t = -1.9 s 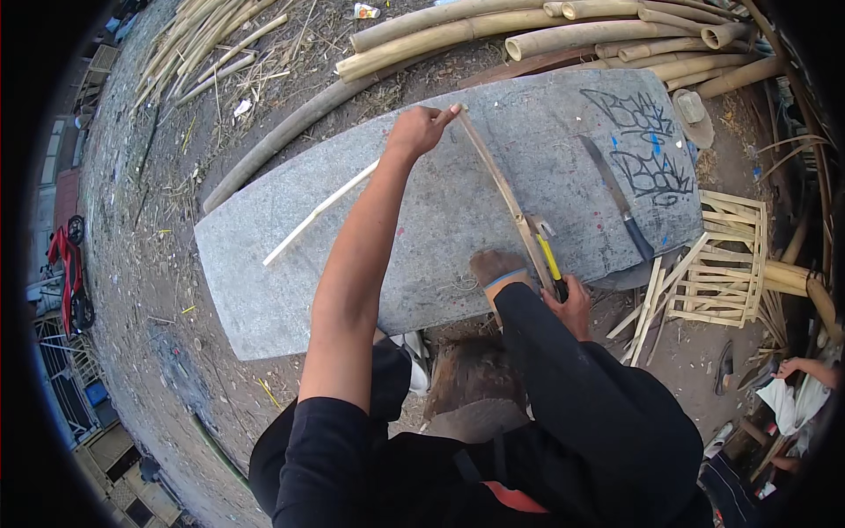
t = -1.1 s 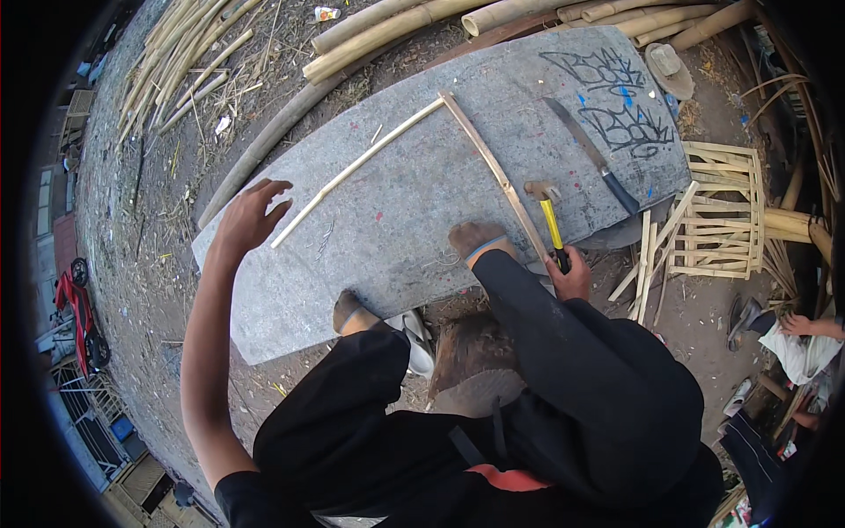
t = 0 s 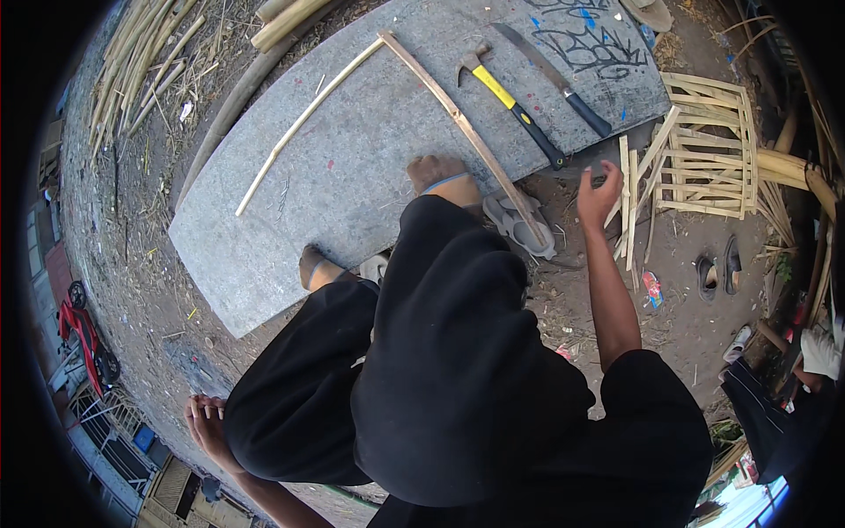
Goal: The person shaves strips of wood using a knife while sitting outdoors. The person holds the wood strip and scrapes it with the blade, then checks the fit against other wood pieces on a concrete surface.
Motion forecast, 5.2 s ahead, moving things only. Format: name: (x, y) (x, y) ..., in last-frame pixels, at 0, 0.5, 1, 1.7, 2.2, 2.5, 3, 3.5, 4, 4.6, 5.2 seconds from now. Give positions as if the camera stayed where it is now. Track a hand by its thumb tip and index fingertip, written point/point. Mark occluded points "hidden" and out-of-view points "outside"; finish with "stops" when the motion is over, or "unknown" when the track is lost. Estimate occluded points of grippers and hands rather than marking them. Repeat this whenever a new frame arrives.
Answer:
long knife with dark handle: (553, 77) (553, 77) (553, 77) (553, 77) (553, 74) (553, 73) (552, 71) outside (214, 268) (194, 300) (210, 268)
flat bamboo strip with a node: (625, 185) (621, 151) (689, 168) (72, 328) (121, 286) (150, 280) (147, 274) (153, 303) (154, 335) (157, 344) (156, 345)
left hand: (191, 405)/(194, 394) (191, 409)/(196, 398) (187, 391)/(185, 380) (148, 221)/(132, 168) (151, 216)/(145, 193) (105, 253)/(116, 224) (86, 317)/(100, 303) (95, 298)/(115, 283) (106, 354)/(118, 336) (117, 363)/(119, 355) (117, 364)/(123, 357)
right hand: (585, 169)/(603, 157) (616, 152)/(630, 147) (725, 120)/(729, 106) unknown

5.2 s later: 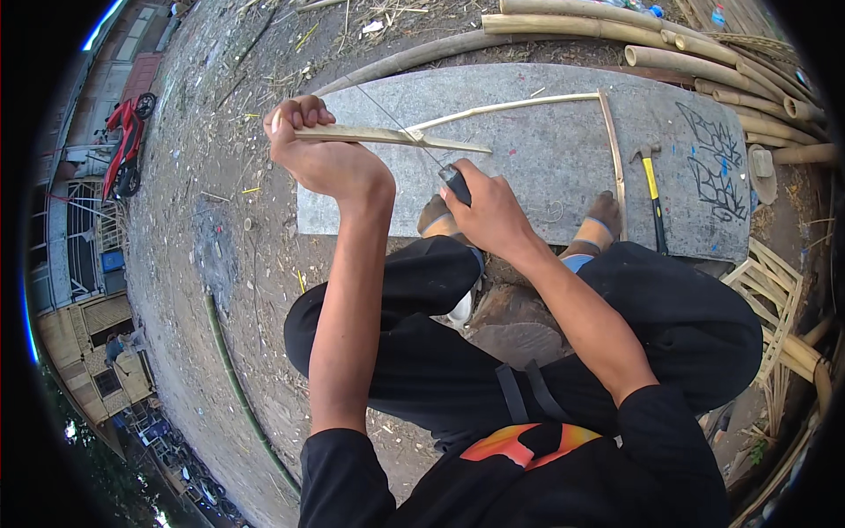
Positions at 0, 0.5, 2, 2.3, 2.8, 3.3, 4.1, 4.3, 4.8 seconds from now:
long knife with dark handle: (416, 143) (410, 133) (425, 127) (431, 132) (425, 131) (422, 118) (428, 126) (433, 111) (433, 126)
flat bamboo strip with a node: (389, 136) (393, 134) (392, 132) (399, 127) (389, 129) (398, 129) (395, 129) (390, 123) (387, 118)
left hand: (281, 117)/(299, 118) (274, 123)/(294, 117) (295, 110)/(324, 91) (307, 101)/(336, 84) (324, 106)/(343, 102) (323, 108)/(348, 107) (308, 108)/(334, 83) (301, 102)/(328, 77) (294, 90)/(320, 60)
right hand: (445, 191)/(451, 176) (448, 189)/(453, 173) (456, 188)/(462, 177) (466, 183)/(471, 166) (464, 199)/(474, 174) (456, 200)/(469, 174) (460, 191)/(474, 173) (455, 185)/(471, 167) (456, 192)/(467, 178)

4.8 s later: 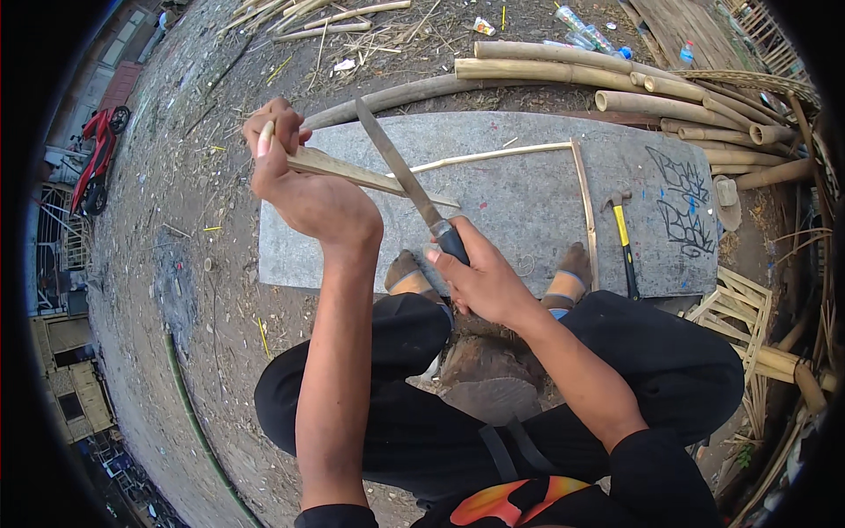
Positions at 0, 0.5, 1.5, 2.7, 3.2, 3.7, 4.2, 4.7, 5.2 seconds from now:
long knife with dark handle: (411, 183) (408, 183) (398, 179) (416, 180) (410, 173) (408, 159) (402, 173) (402, 177) (420, 146)
flat bamboo strip with a node: (370, 180) (376, 176) (362, 176) (377, 173) (377, 171) (359, 169) (363, 174) (363, 167) (352, 171)
left hand: (266, 137)/(298, 103) (274, 120)/(306, 110) (255, 133)/(282, 98) (281, 119)/(323, 99) (282, 121)/(322, 103) (261, 126)/(291, 96) (257, 125)/(285, 99) (259, 124)/(271, 83) (261, 121)/(270, 81)
right hand: (434, 257)/(444, 240) (437, 249)/(446, 214) (431, 246)/(439, 229) (439, 246)/(449, 223) (435, 241)/(450, 234) (430, 244)/(443, 236) (425, 230)/(436, 243) (429, 238)/(444, 229) (423, 229)/(442, 226)

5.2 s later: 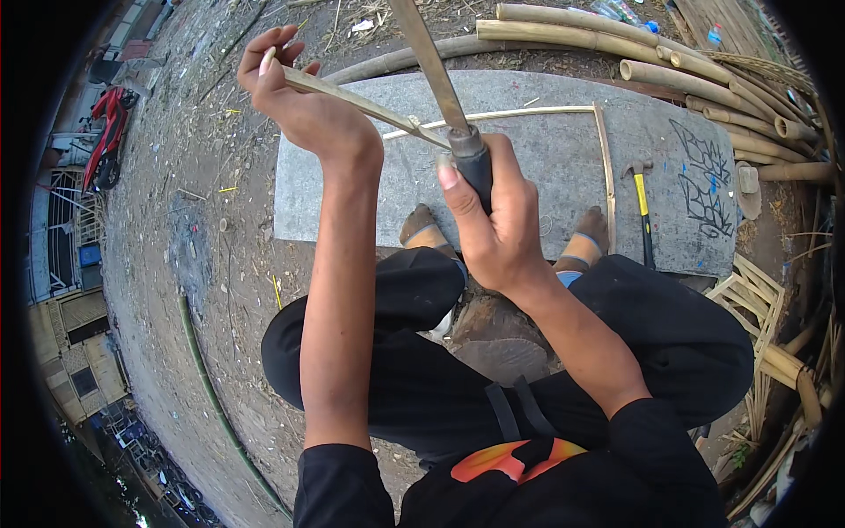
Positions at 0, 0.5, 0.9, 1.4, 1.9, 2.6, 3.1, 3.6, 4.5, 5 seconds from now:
long knife with dark handle: (442, 90) (443, 85) (496, 105) (471, 112) (444, 114) (441, 122) (432, 125) (432, 135) (426, 94) (462, 82)
flat bamboo strip with a node: (372, 111) (394, 101) (406, 94) (410, 93) (399, 108) (392, 108) (398, 115) (397, 117) (396, 117) (414, 123)
left hand: (281, 63)/(290, 27) (308, 41)/(304, 9) (321, 4)/(335, 14) (342, 10)/(345, 6) (291, 34)/(347, 12) (261, 48)/(322, 64) (269, 54)/(326, 73) (266, 55)/(316, 70) (270, 48)/(322, 66) (269, 42)/(333, 63)
right hand: (443, 170)/(463, 170) (476, 151)/(486, 139) (510, 148)/(509, 140) (493, 161)/(497, 147) (477, 171)/(486, 145) (482, 162)/(466, 161) (463, 179)/(471, 160) (453, 192)/(464, 177) (467, 179)/(462, 162) (488, 162)/(474, 160)

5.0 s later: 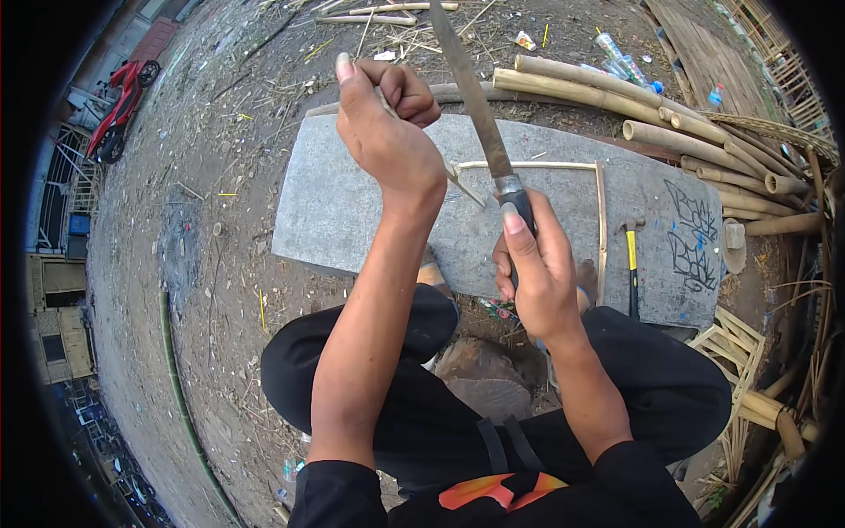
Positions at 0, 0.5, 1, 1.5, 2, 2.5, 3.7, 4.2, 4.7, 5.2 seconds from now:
long knife with dark handle: (488, 137) (448, 171) (399, 177) (293, 215) (275, 236) (274, 240) (258, 232) (255, 227) (260, 240) (259, 262)
flat bamboo strip with a node: (449, 172) (424, 164) (367, 170) (250, 218) (240, 250) (242, 246) (227, 251) (220, 246) (215, 256) (217, 278)
left hand: (329, 65)/(382, 100) (316, 73)/(356, 100) (217, 58)/(264, 75) (154, 184)/(183, 194) (151, 228)/(152, 207) (152, 251)/(150, 227) (159, 251)/(181, 250) (155, 249)/(173, 251) (153, 270)/(176, 275) (160, 283)/(150, 276)
right hand: (504, 214)/(488, 210) (471, 222)/(461, 231) (427, 234)/(432, 235) (324, 237)/(339, 232) (292, 246)/(305, 258) (304, 259)/(320, 258) (286, 257)/(300, 251) (285, 250)/(306, 258) (293, 262)/(313, 269) (285, 268)/(305, 285)

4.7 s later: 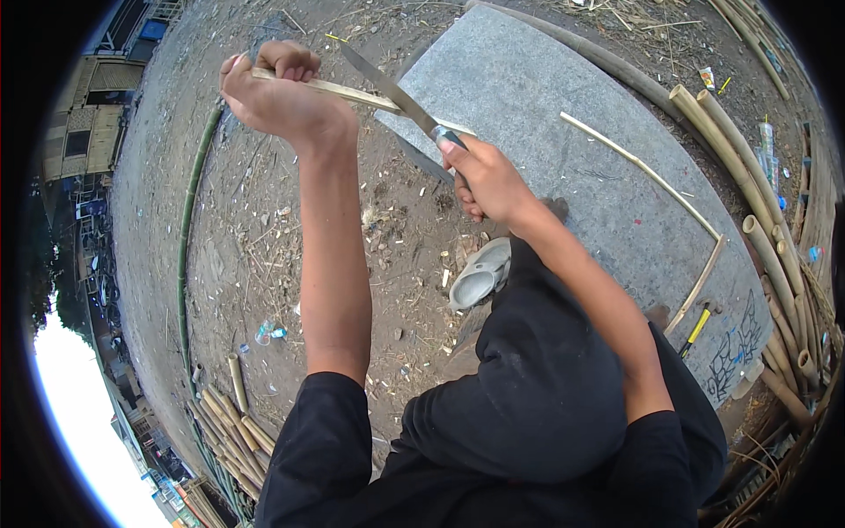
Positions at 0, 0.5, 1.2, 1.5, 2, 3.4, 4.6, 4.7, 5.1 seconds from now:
long knife with dark handle: (407, 104) (393, 129) (396, 116) (390, 83) (369, 93) (416, 174) (419, 150) (414, 155) (403, 158)
flat bamboo strip with a node: (354, 95) (343, 127) (350, 111) (336, 118) (324, 121) (343, 163) (340, 152) stops
left hand: (240, 76)/(276, 95) (243, 98)/(231, 84) (253, 91)/(247, 79) (232, 101)/(238, 91) (227, 104)/(236, 98) (233, 213)/(223, 180) (219, 194)/(211, 160) (218, 196)/(211, 162) (216, 203)/(211, 170)
right hand: (441, 152)/(452, 172) (428, 155)/(435, 185) (422, 153)/(437, 170) (406, 156)/(422, 160) (400, 159)/(418, 169) (419, 183)/(433, 178) (444, 167)/(457, 166) (443, 170)/(455, 169) (448, 180)/(459, 178)

